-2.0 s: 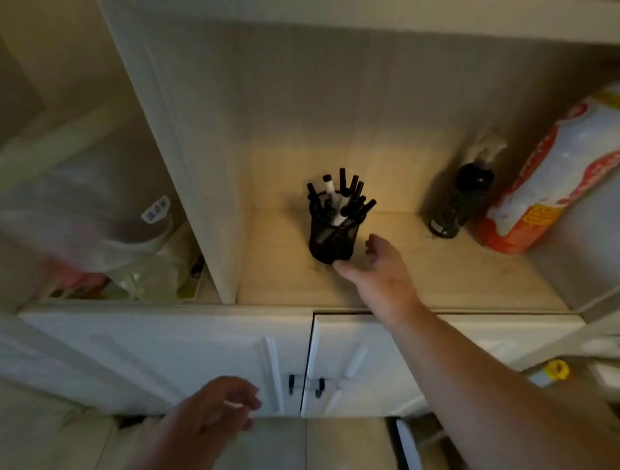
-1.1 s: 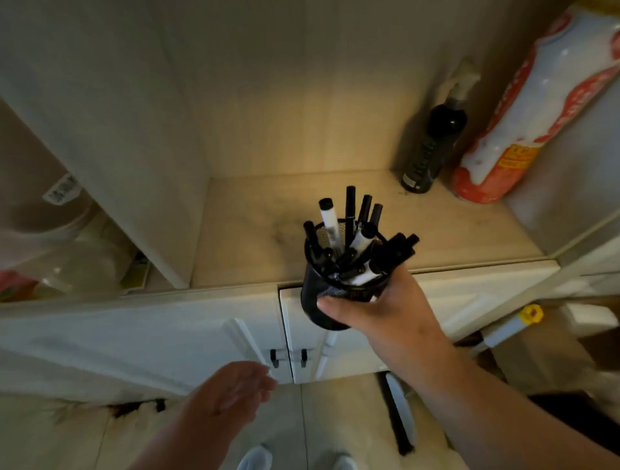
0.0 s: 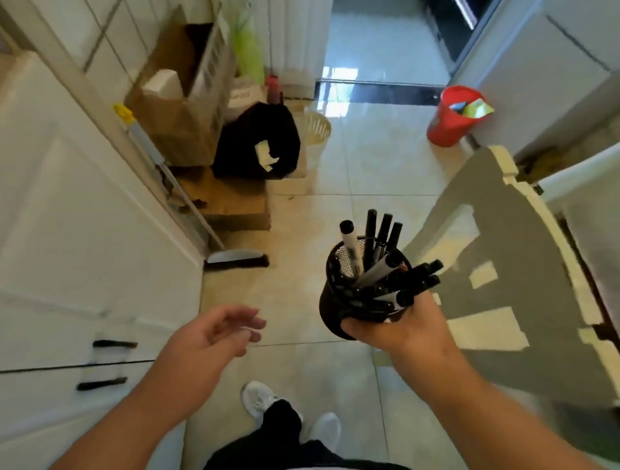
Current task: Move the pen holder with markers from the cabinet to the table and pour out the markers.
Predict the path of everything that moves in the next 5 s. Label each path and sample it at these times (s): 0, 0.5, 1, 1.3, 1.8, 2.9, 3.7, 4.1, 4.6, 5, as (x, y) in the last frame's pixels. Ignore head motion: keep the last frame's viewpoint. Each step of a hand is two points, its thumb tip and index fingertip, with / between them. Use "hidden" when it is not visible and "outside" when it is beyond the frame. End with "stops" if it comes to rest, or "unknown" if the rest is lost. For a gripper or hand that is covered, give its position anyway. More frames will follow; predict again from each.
black mesh pen holder: (360, 294) (563, 454) outside outside outside outside outside outside outside outside
bunch of black and white markers: (382, 264) (610, 446) outside outside outside outside outside outside outside outside
left hand: (236, 335)/(252, 318) (386, 375)/(407, 365) (482, 463)/outside outside outside outside outside outside outside outside
right hand: (342, 330)/(357, 275) outside/(554, 417) outside outside outside outside outside outside outside outside

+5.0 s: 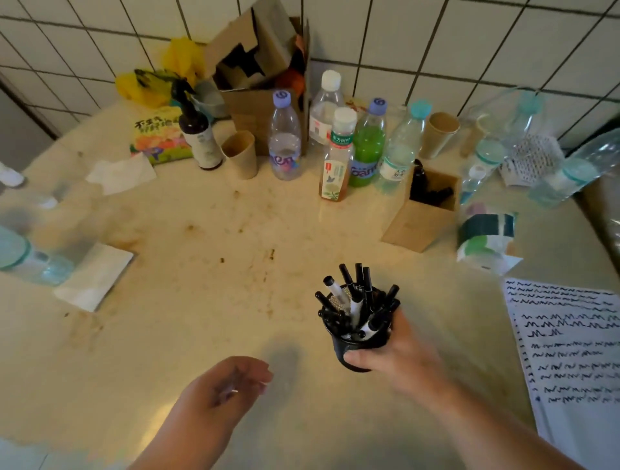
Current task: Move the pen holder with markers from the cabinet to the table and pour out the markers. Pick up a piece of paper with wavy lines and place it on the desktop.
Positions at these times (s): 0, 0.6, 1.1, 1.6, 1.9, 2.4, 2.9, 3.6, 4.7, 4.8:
black mesh pen holder: (358, 332) (278, 267) (273, 268) (282, 270) (300, 276) (336, 280) (346, 282) stops
bunch of black and white markers: (356, 302) (266, 264) (254, 265) (245, 267) (253, 268) (264, 272) stops
white marker with black cap: hidden hidden hidden (258, 292) (261, 296) (270, 401) stops
slim black marker: hidden hidden hidden (235, 279) (230, 283) (222, 291) stops
left hand: (256, 389)/(267, 375) (171, 342)/(189, 332) (166, 352)/(188, 336) (185, 354)/(196, 339) (190, 360)/(203, 346) (204, 360)/(221, 350) (225, 378)/(242, 368) (270, 388)/(291, 381) (434, 427)/(464, 427) (451, 435)/(485, 437)
right hand: (352, 363)/(357, 314) (266, 296)/(285, 248) (269, 282)/(273, 248) (284, 284)/(284, 251) (304, 290)/(302, 254) (322, 303)/(351, 256) (326, 311)/(354, 270) (393, 419)/(397, 390) outside/(526, 454) outside/(553, 453)

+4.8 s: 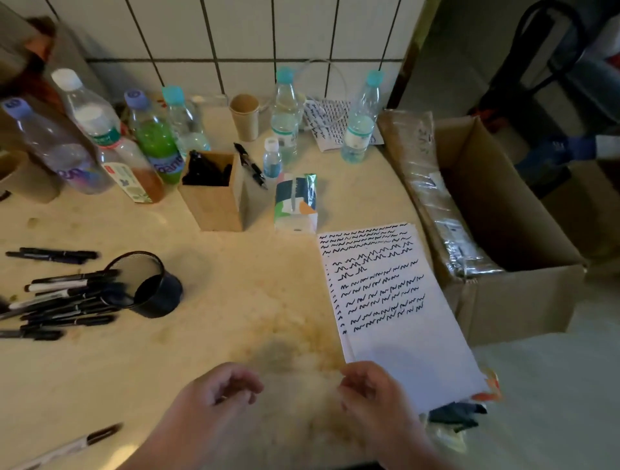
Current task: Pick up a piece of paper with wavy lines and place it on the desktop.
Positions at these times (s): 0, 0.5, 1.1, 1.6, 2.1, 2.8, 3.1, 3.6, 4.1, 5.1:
sheet of paper half filled with wavy lines: (399, 322) (401, 328) (407, 329) (349, 306) (219, 316) (96, 361) (79, 394) (1, 422) outside outside
left hand: (245, 396)/(264, 387) (327, 407)/(343, 393) (337, 417)/(352, 409) (253, 397)/(269, 390) (110, 347)/(147, 358) outside/(12, 396) outside outside outside outside
right hand: (337, 397)/(338, 375) (461, 363)/(462, 356) (489, 372)/(488, 375) (424, 361)/(417, 355) (286, 377)/(275, 356) (166, 437)/(172, 396) (111, 390)/(130, 370) (50, 417)/(35, 415) outside (66, 365)/(31, 363)

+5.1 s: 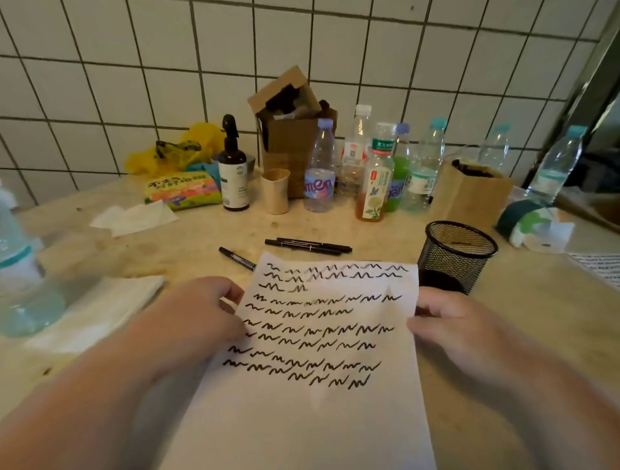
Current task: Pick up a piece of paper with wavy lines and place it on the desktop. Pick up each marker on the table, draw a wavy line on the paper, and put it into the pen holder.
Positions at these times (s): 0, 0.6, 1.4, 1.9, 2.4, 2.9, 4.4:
sheet of paper half filled with wavy lines: (315, 373) (318, 442) (357, 396) (371, 391) (355, 409) stops
white marker with black cap: hidden (411, 279) (389, 323) (419, 277) (372, 328) (365, 325) (346, 358)
left hand: (243, 331)/(250, 314) (244, 374)/(215, 403) (286, 329)/(261, 371) (290, 320)/(265, 342) (284, 318)/(260, 336) (281, 307)/(265, 317) (297, 328)/(289, 342)
right hand: (402, 323)/(371, 309) (416, 292)/(404, 276) (372, 333)/(372, 336) (401, 279)/(382, 274) (340, 329)/(344, 340) (344, 325)/(332, 342) (303, 376)/(302, 390)

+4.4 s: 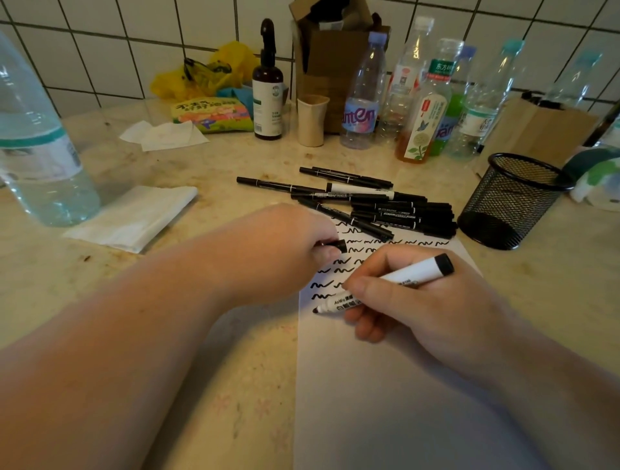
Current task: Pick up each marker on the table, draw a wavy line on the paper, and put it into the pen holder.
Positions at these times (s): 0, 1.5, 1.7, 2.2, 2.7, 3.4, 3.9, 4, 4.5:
white marker with black cap: (386, 284) (405, 246) (408, 242) (403, 255) (420, 235) (575, 160) (525, 174) (517, 182) (528, 188)
left hand: (339, 244)/(328, 259) (347, 253)/(354, 247) (352, 248)/(353, 256) (350, 263)/(337, 267) (349, 262)/(351, 244) (352, 257)/(343, 262) (356, 251)/(347, 258) (355, 251)/(346, 258) (355, 251)/(345, 252)
right hand: (349, 283)/(349, 295) (399, 238)/(389, 242) (410, 235)/(397, 242) (388, 246)/(382, 255) (412, 233)/(404, 225) (579, 134)/(562, 165) (519, 140)/(531, 197) (516, 140)/(525, 177) (364, 231)/(365, 229)

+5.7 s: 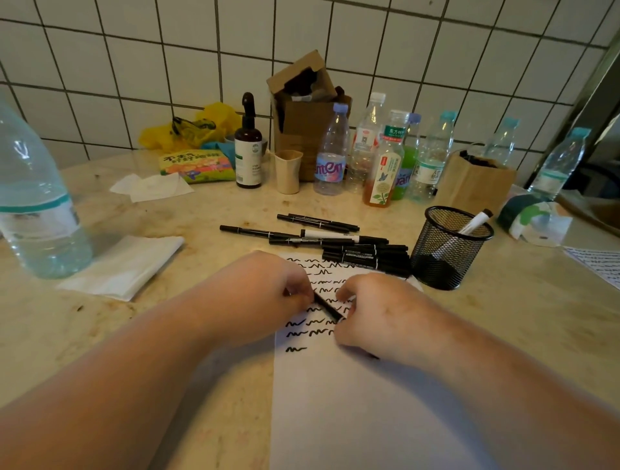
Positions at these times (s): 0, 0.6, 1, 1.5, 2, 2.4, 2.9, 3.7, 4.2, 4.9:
slim black marker: (334, 314) (372, 285) (399, 290) (374, 311) (375, 311) (393, 295) (390, 283) (365, 282) (371, 281) (506, 191)
left hand: (313, 294)/(317, 295) (335, 290)/(329, 308) (316, 266)/(307, 299) (301, 282)/(308, 295) (302, 281)/(307, 299) (306, 305)/(312, 298) (308, 284)/(312, 302) (324, 292)/(320, 303) (327, 296)/(319, 317) (325, 301)/(320, 307)
right hand: (340, 324)/(338, 308) (357, 267)/(334, 282) (381, 285)/(357, 297) (338, 312)/(337, 325) (340, 312)/(343, 329) (359, 293)/(360, 310) (374, 265)/(360, 280) (365, 275)/(364, 280) (344, 284)/(346, 282) (529, 172)/(514, 170)

